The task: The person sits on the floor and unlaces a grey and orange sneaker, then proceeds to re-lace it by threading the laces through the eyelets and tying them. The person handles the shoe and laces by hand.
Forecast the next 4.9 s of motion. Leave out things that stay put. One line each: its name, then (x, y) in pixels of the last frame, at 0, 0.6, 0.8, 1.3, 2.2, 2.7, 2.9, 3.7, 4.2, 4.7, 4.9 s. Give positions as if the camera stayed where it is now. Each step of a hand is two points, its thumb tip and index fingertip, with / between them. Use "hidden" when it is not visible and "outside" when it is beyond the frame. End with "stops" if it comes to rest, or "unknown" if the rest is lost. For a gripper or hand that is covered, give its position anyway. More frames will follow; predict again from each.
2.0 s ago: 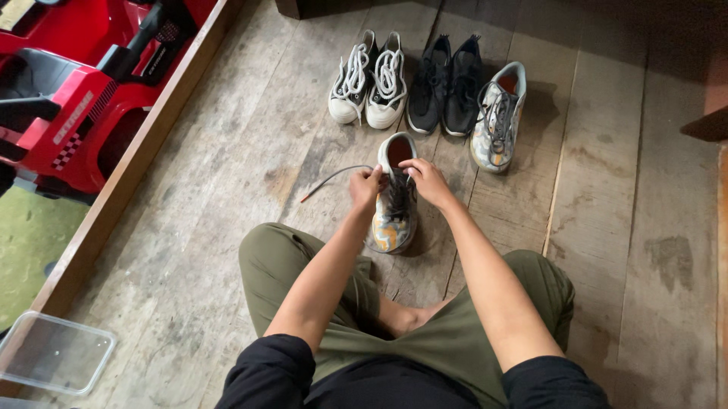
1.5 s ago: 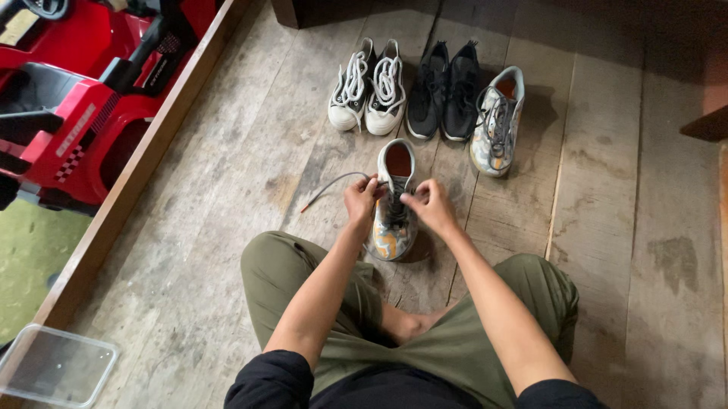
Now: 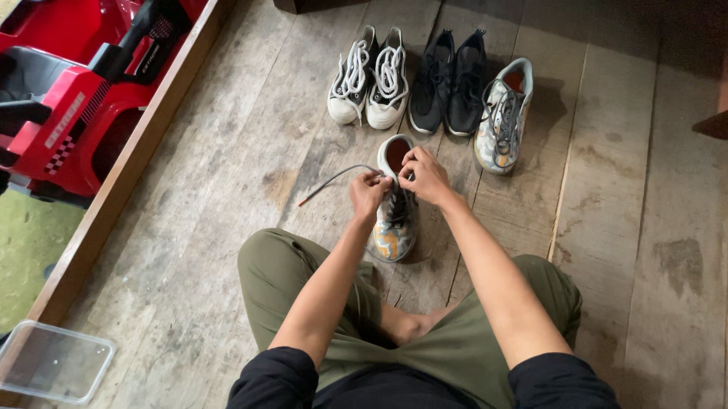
grey and orange sneaker: (395, 202) (396, 200) (396, 201) (399, 220) (401, 207) stops
left hand: (388, 179)/(382, 173) (378, 179)/(372, 174) (378, 177)/(360, 176) (418, 152)/(428, 139) (403, 176)/(400, 171) (409, 183)/(407, 180) (409, 183)/(406, 181) (409, 184)/(407, 181) (409, 195)/(397, 174) (408, 206)/(396, 178) (409, 206)/(394, 180)
right hand: (400, 181)/(406, 179) (402, 208)/(411, 207) (414, 175)/(414, 178) (436, 163)/(432, 154) (419, 175)/(428, 174) (419, 188)/(423, 185) (418, 189)/(419, 187) (420, 186)/(418, 182) (428, 177)/(429, 179) (495, 134)/(492, 139) (551, 100)/(543, 107)

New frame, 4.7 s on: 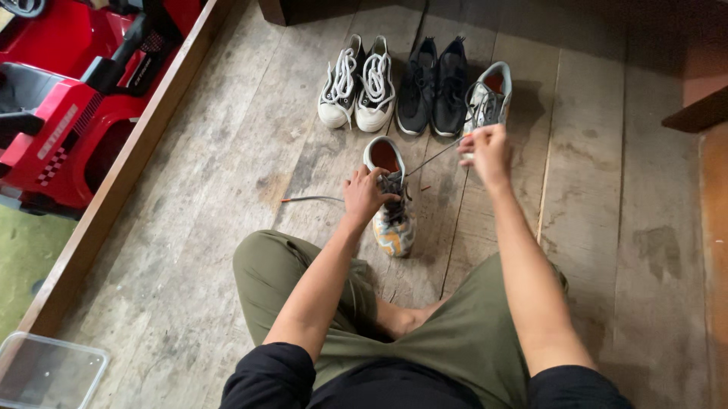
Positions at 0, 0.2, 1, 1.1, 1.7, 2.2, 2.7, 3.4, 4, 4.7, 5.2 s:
left hand: (398, 199)/(387, 172) (400, 199)/(385, 174) (377, 196)/(376, 201) (377, 190)/(379, 195) (372, 175)/(372, 180) (384, 155)/(385, 154) (412, 170)/(404, 173) (401, 169)/(405, 164) (374, 152)/(389, 155) (366, 183)/(364, 188) (391, 209)/(381, 206)
right hand: (479, 127)/(476, 132) (528, 91)/(522, 99) (411, 172)/(409, 178) (412, 171)/(411, 176) (431, 166)/(431, 169) (428, 154)/(428, 154) (401, 155)/(401, 149) (413, 165)/(409, 163) (436, 152)/(438, 146) (442, 186)/(447, 179) (406, 207)/(407, 208)

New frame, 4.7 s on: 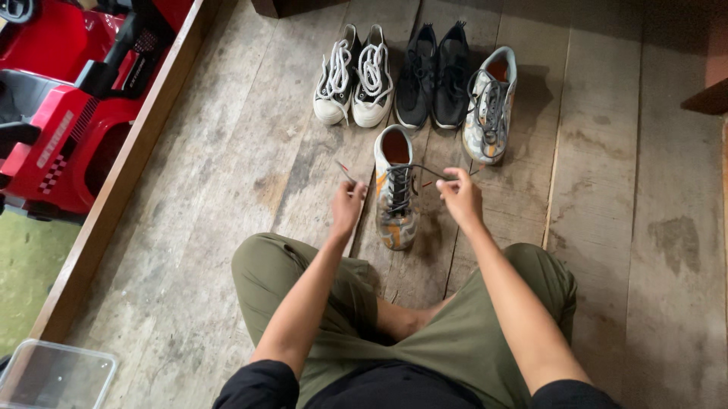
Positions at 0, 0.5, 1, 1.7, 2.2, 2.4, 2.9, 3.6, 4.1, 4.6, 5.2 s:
left hand: (362, 183)/(361, 188) (388, 209)/(378, 206) (383, 205)/(378, 203) (382, 198)/(382, 194) (381, 201)/(380, 195) (382, 201)/(383, 197) (383, 202)/(381, 196) (385, 206)/(384, 202) (387, 208)/(387, 202) (385, 194)/(388, 191) (388, 193)/(383, 186)
right hand: (440, 184)/(445, 176) (405, 205)/(406, 206) (403, 207)/(403, 212) (404, 199)/(407, 203) (417, 197)/(417, 198) (411, 200)/(413, 199) (409, 199)/(411, 200) (405, 200)/(410, 202) (414, 195)/(418, 197) (410, 190)/(414, 188) (403, 192)/(411, 194)

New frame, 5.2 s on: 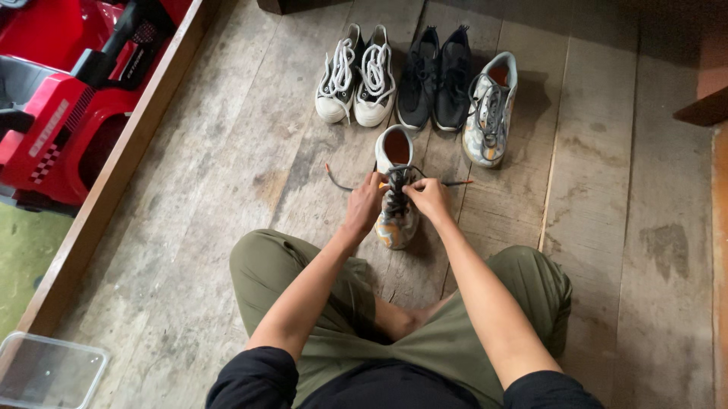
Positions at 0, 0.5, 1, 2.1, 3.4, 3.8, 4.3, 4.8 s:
left hand: (390, 187)/(385, 181) (393, 188)/(391, 178) (392, 187)/(392, 177) (390, 173)/(380, 163) (392, 185)/(389, 164) (383, 186)/(376, 176) (366, 179)/(361, 176) (383, 160)/(382, 159)
right hand: (405, 188)/(413, 190) (405, 184)/(412, 187) (412, 178)/(416, 187) (398, 166)/(403, 164) (408, 174)/(411, 165) (412, 186)/(422, 174) (431, 178)/(437, 179) (417, 172)/(411, 167)

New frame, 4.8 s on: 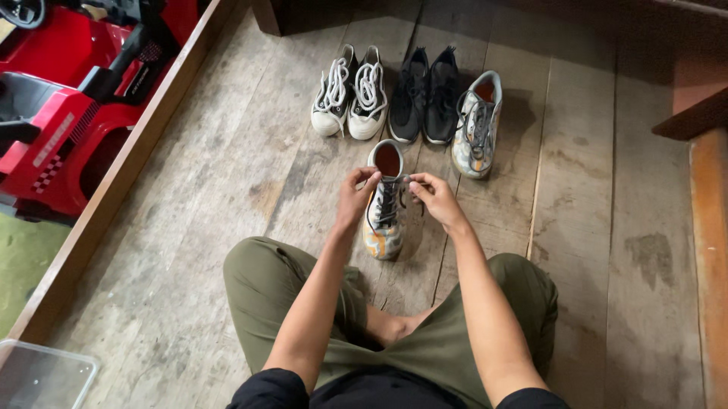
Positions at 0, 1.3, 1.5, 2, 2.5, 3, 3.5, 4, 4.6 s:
grey and orange sneaker: (383, 202) (387, 206) (389, 206) (386, 205) (388, 204) (386, 202) (393, 199) (435, 151) (504, 139)
left hand: (379, 174)/(378, 173) (385, 197)/(378, 182) (385, 197)/(380, 183) (388, 197)/(389, 193) (376, 190)/(376, 185) (365, 184)/(366, 182) (366, 187)/(366, 185) (421, 159)/(420, 145) (500, 142)/(495, 133)
right hand: (411, 186)/(406, 181) (400, 191)/(398, 186) (397, 195)/(394, 193) (396, 195)/(393, 191) (411, 185)/(414, 176) (419, 183)/(425, 176) (413, 185)/(420, 183) (433, 166)/(460, 138) (497, 152)/(539, 138)

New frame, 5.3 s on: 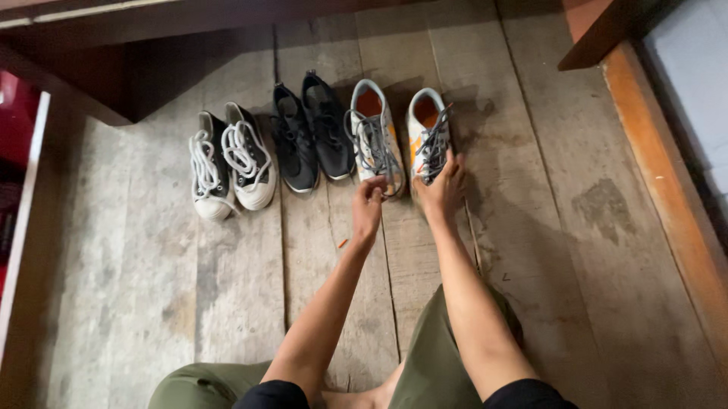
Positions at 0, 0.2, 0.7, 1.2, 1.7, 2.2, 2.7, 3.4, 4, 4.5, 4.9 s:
grey and orange sneaker: (431, 145) (445, 152) stops
grey and orange sneaker: (375, 139) (375, 139) (386, 141) (359, 158) (307, 244) (312, 255) (313, 261) (314, 267) (294, 298) (278, 340) (285, 342)
left hand: (378, 188)/(384, 180) (370, 179)/(365, 170) (387, 177)/(362, 166) (346, 205)/(335, 180) (306, 280)/(293, 266) (312, 287)/(296, 276) (307, 287)/(291, 275) (291, 277)/(284, 267) (259, 272)/(261, 261) (230, 287)/(238, 270) (236, 304)/(243, 286)
right hand: (415, 177)/(448, 150) (398, 175)/(419, 150) (390, 181)/(415, 146) (356, 220)/(394, 178) (312, 297)/(338, 251) (317, 304)/(342, 260) (322, 286)/(337, 254) (350, 267)/(341, 254) (314, 290)/(313, 268) (298, 295)/(306, 269) (291, 288)/(296, 277)

